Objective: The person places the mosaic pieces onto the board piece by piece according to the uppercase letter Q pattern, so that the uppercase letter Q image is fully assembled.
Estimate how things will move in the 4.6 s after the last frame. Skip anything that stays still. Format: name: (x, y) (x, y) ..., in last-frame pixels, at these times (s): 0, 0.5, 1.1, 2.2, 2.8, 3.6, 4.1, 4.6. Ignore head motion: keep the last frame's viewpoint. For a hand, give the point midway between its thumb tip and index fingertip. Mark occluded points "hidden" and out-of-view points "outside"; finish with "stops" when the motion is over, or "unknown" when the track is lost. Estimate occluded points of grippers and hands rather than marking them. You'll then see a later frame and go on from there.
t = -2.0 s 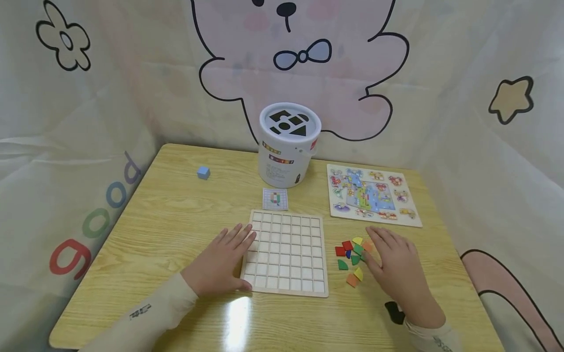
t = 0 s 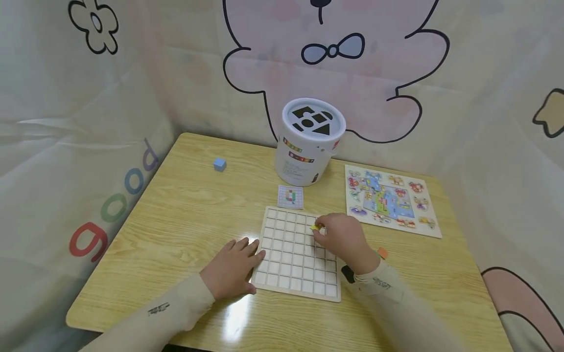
yellow quarter-circle tile: (315, 229) (290, 229) stops
red square tile: hidden hidden hidden (364, 253) (364, 250) (315, 230) (301, 227) (298, 226)
right hand: (320, 232) (295, 232) (293, 231) (368, 254) (368, 253) (319, 234) (306, 233) (304, 233)

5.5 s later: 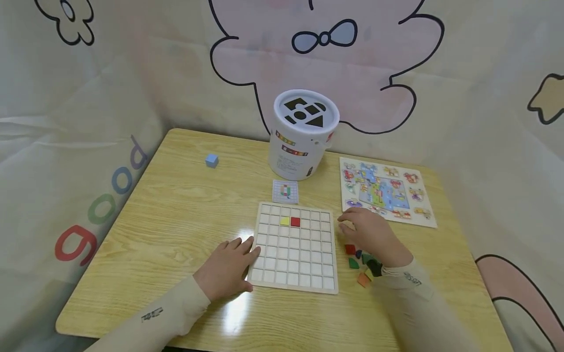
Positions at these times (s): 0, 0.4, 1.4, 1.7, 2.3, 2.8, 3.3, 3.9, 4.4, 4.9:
yellow quarter-circle tile: (369, 274) (369, 274) (370, 273) (372, 271) (324, 236) (306, 225) stops
right hand: (343, 226) (369, 255) (373, 279) (373, 276) (326, 239) (309, 227) (307, 227) (352, 219) (383, 249) (383, 248)

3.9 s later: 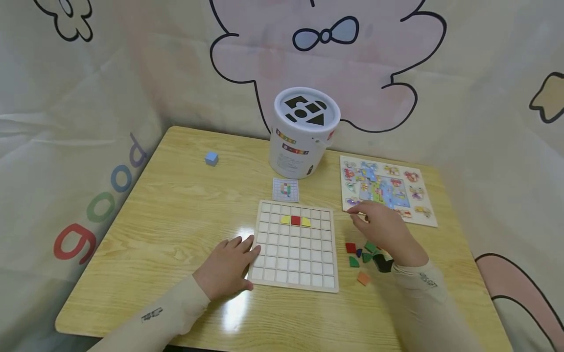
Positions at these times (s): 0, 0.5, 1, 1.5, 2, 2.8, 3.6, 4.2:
orange square tile: (380, 242) (380, 242) (379, 242) (334, 228) (289, 231) (285, 230) stops
right hand: (353, 218) (383, 247) (383, 246) (337, 233) (291, 234) (290, 231) (362, 283) (368, 285)

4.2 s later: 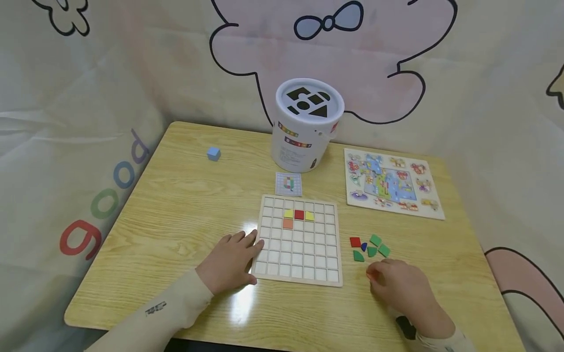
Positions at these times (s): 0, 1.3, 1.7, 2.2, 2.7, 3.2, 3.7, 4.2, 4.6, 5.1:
orange square tile: (371, 277) (287, 235) stops
green square tile: (375, 241) (375, 241) (375, 241) (375, 241) (375, 240) (375, 242) (347, 232) (312, 229) stops
right hand: (372, 280) (291, 240) (301, 240) (365, 242) (382, 249) (378, 247) (350, 236) (315, 233) (312, 233) (339, 234)

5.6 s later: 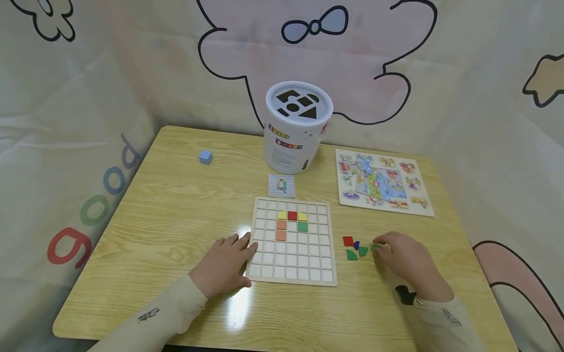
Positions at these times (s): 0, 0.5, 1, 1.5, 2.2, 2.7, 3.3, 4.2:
green square tile: (376, 246) (376, 250) (358, 240) (314, 237) (302, 238) stops
right hand: (377, 250) (380, 258) (360, 245) (319, 241) (307, 244) (326, 246) (364, 254) (365, 258)

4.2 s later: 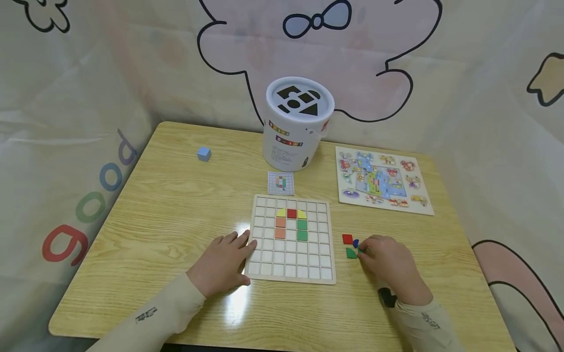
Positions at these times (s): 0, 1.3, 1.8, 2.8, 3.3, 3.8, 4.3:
green quarter-circle tile: (360, 250) (335, 251) (304, 247) stops
right hand: (364, 257) (338, 256) (306, 253) (359, 251) (353, 258) stops

